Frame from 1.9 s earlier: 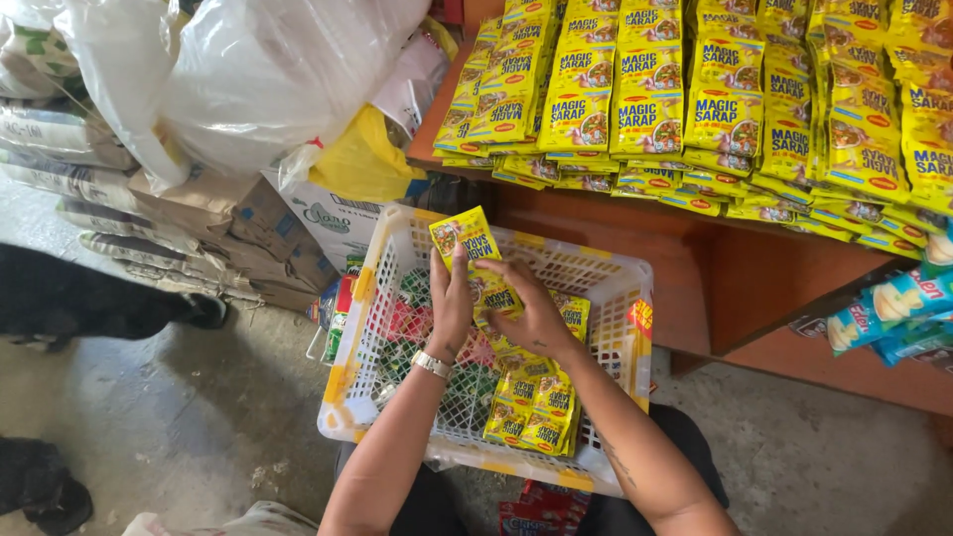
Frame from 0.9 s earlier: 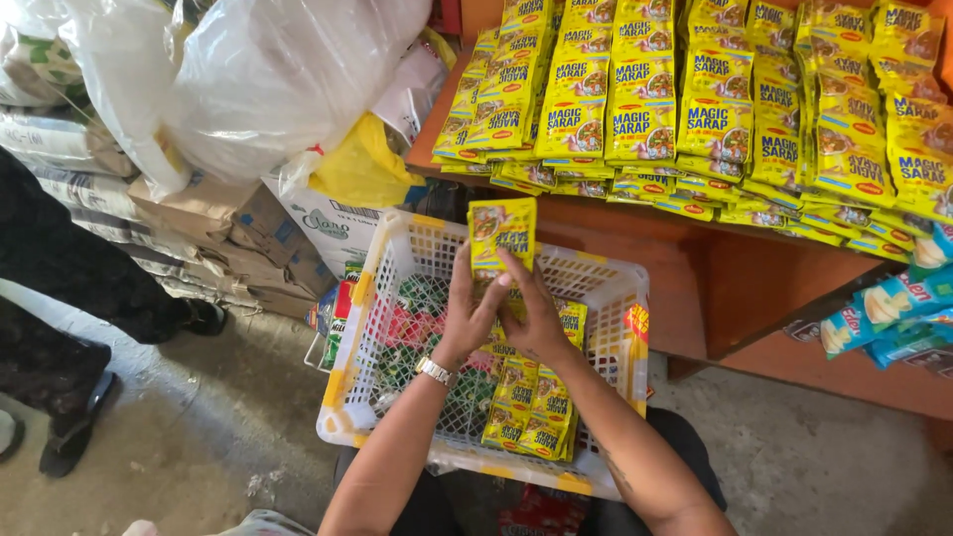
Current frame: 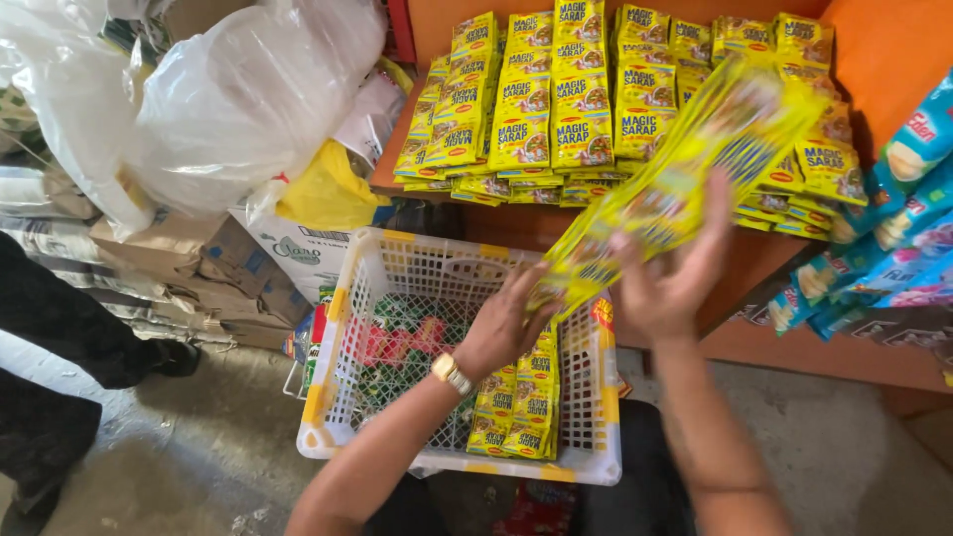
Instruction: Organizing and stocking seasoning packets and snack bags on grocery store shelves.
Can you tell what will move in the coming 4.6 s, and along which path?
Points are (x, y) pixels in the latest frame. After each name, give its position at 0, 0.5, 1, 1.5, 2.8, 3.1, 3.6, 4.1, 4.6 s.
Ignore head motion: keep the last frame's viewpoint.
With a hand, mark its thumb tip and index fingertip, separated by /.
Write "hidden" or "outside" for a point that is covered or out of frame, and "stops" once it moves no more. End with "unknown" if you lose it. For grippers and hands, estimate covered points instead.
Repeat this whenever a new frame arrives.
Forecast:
yellow Magic Sarap sachet strip: (677, 182) (781, 62) (738, 90) (720, 94) (702, 130) stops
yellow Magic Sarap sachet strip: (494, 405) (494, 405) hidden hidden (511, 388) (509, 382) (485, 329) (491, 323) (496, 311)
left hand: (553, 310)/(541, 266) (741, 167)/(741, 80) (754, 177)/(729, 100) (748, 167)/(733, 119) (513, 372)/(505, 358) (518, 344)/(513, 348) (460, 261)/(474, 261) (479, 267)/(487, 266) (489, 269)/(484, 277)
right hand: (622, 240)/(717, 184) (799, 17)/outside (718, 69)/(712, 34) (714, 79)/(720, 66) (518, 345)/(519, 337) (522, 332)/(519, 331) (488, 313)/(482, 305) (522, 292)/(496, 290) (498, 308)/(492, 300)

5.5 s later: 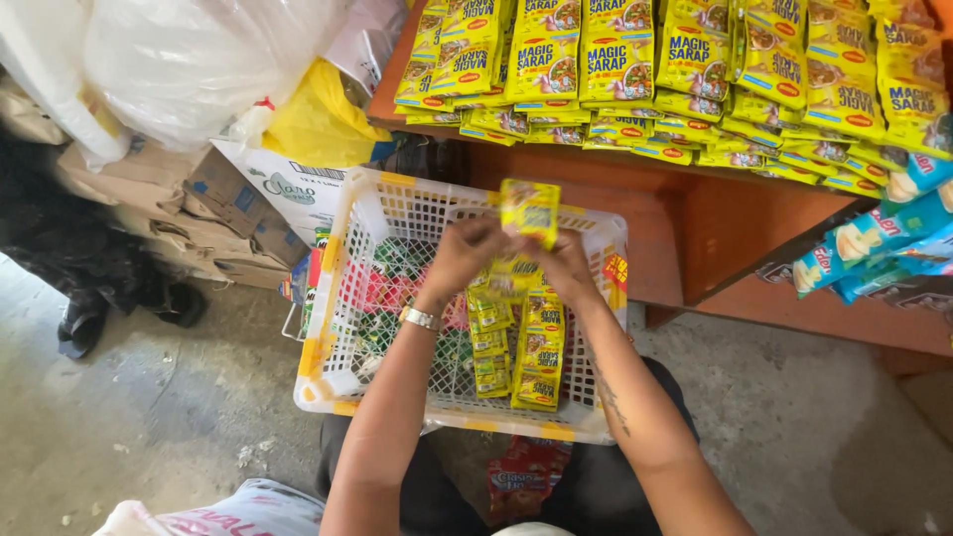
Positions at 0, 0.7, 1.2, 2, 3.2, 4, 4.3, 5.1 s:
yellow Magic Sarap sachet strip: (514, 261) (501, 271) (490, 268) (515, 271) (535, 291) (508, 279) (535, 248) (523, 269)
left hand: (515, 241)/(510, 239) (491, 216)/(501, 235) (493, 222)/(496, 220) (493, 245)/(500, 227) (501, 251)/(510, 231) (484, 252)/(520, 205) (514, 239)/(506, 200) (518, 269)/(506, 204)
right hand: (516, 246)/(510, 241) (525, 235)/(513, 238) (504, 247)/(519, 211) (525, 248)/(525, 211) (529, 250)/(525, 230) (519, 257)/(510, 225) (543, 225)/(546, 194) (533, 236)/(529, 224)

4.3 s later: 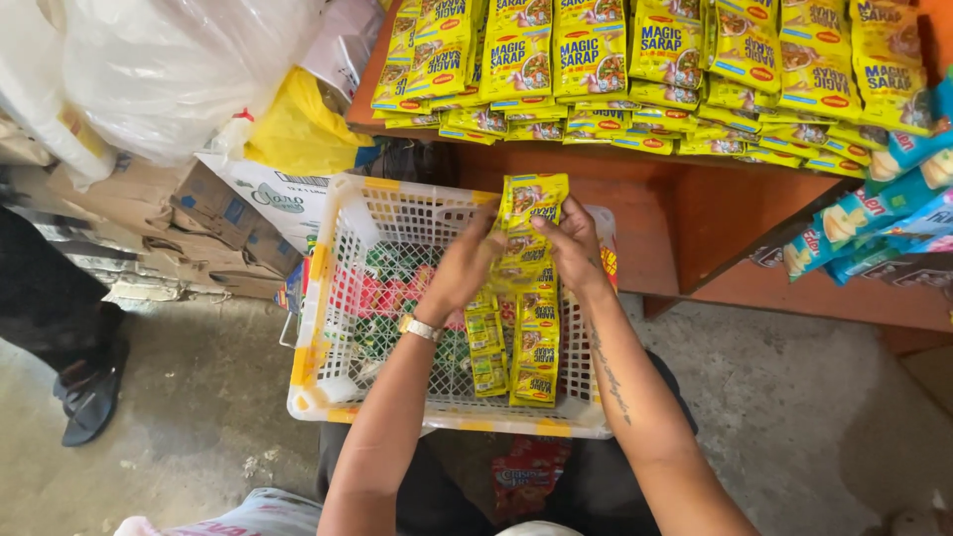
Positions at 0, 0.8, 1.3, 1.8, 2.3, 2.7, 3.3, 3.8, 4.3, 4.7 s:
yellow Magic Sarap sachet strip: (524, 246) (514, 267) (505, 268) (509, 265) (486, 258) (488, 255) (541, 188) outside outside outside
left hand: (503, 237)/(495, 198) (508, 267)/(494, 203) (481, 256)/(493, 223) (493, 252)/(486, 205) (461, 240)/(478, 204) (470, 256)/(461, 170) (531, 197)/(491, 141) (746, 100)/(790, 35) (772, 32)/outside (757, 42)/outside
right hand: (532, 222)/(534, 191) (523, 234)/(518, 222) (507, 260)/(498, 221) (520, 245)/(518, 230) (521, 225)/(501, 192) (481, 256)/(505, 196) (527, 210)/(566, 147) outside outside outside

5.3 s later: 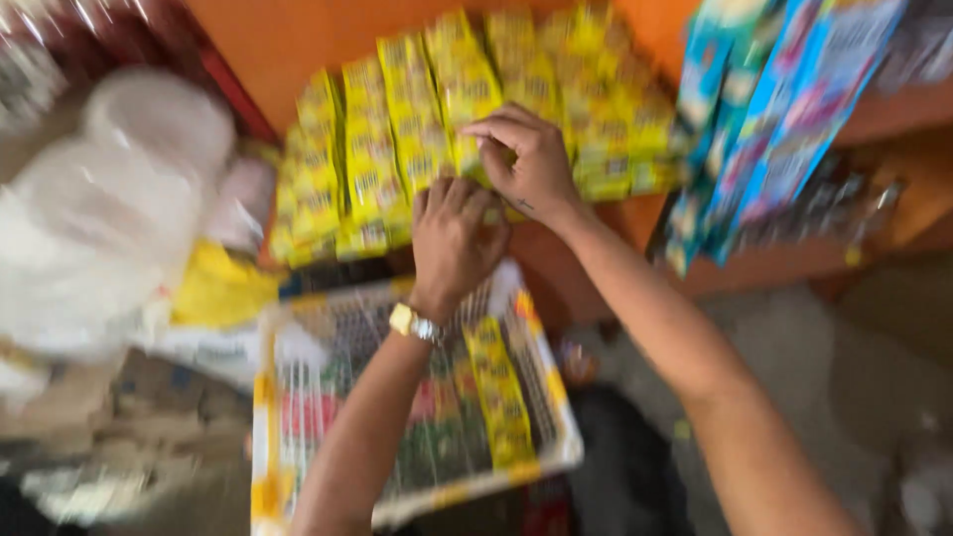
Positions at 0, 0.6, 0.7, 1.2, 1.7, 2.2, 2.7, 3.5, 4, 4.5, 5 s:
yellow Magic Sarap sachet strip: (499, 390) (515, 435) (510, 431) (501, 386) (505, 375) (498, 363) (492, 369) (502, 368) (506, 363) (510, 369) (502, 367)
left hand: (501, 218)/(495, 201) (518, 433)/(485, 439) (506, 431)/(491, 440) (440, 343)/(447, 344) (453, 337)/(499, 340) (472, 347)/(480, 331) (449, 330)/(466, 326) (465, 330)/(449, 319) (491, 344)/(486, 335) (478, 360)/(485, 321) (478, 350)/(487, 325)
right hand: (483, 139)/(466, 131) (480, 379)/(474, 367) (505, 404)/(501, 398) (481, 364)/(500, 317) (505, 372)/(492, 357) (499, 351)/(478, 343) (499, 383)/(485, 366) (497, 345)/(488, 332) (503, 333)/(506, 323) (498, 355)/(496, 341) (499, 347)/(494, 334)

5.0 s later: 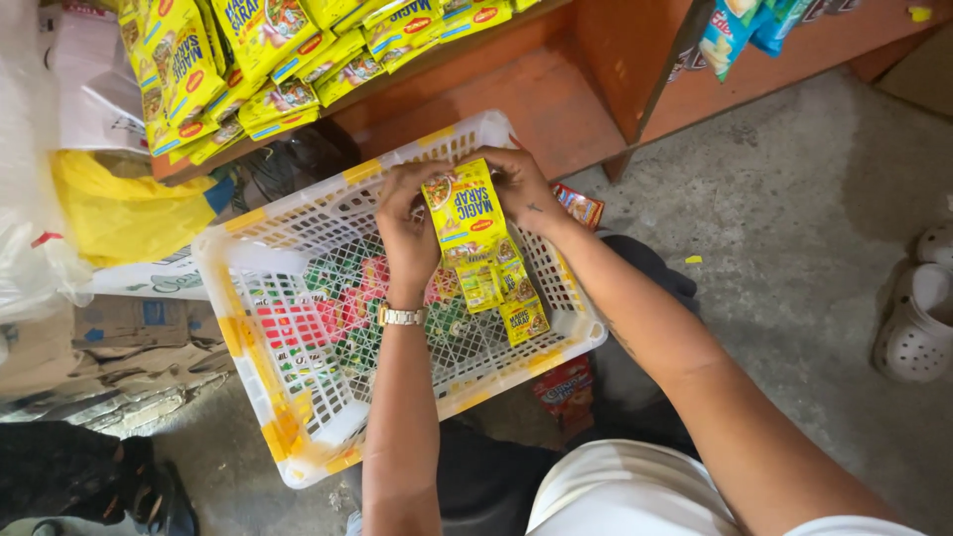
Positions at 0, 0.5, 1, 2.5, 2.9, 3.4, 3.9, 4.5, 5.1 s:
yellow Magic Sarap sachet strip: (469, 223) (484, 227) (478, 220) (470, 195) (480, 184) (464, 166) (481, 167) (497, 151) (454, 181)
left hand: (439, 198)/(443, 164) (425, 208)/(443, 176) (456, 204)/(433, 152) (452, 184)/(423, 137) (477, 203)/(463, 182) (449, 207)/(426, 160) (430, 202)/(437, 183) (501, 236)/(480, 190) (403, 195)/(395, 163)
right hand: (465, 188)/(456, 173) (472, 194)/(458, 163) (468, 190)/(456, 165) (475, 179)/(466, 146) (488, 171)/(485, 127) (473, 160)/(460, 148) (501, 138)/(481, 129) (520, 137)/(506, 123) (485, 180)/(475, 159)

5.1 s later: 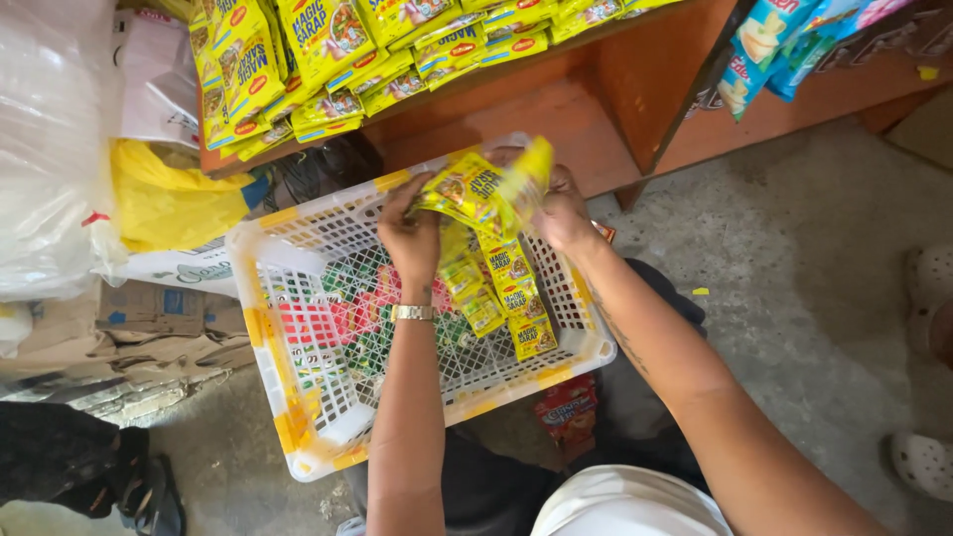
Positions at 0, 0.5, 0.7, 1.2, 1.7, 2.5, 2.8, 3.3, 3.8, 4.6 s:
yellow Magic Sarap sachet strip: (484, 197) (483, 239) (493, 238) (494, 236) (491, 227) (485, 194) (518, 193) outside outside outside
left hand: (433, 206)/(429, 175) (450, 209)/(460, 184) (464, 230)/(489, 190) (470, 229)/(474, 181) (468, 226)/(462, 172) (474, 205)/(445, 159) (513, 209)/(465, 149) (588, 70)/outside outside (480, 5)/outside
right hand: (514, 197)/(507, 177) (528, 160)/(490, 184) (503, 185)/(485, 194) (514, 202)/(494, 204) (496, 197)/(474, 177) (492, 215)/(491, 176) (530, 209)/(550, 190) outside outside unknown

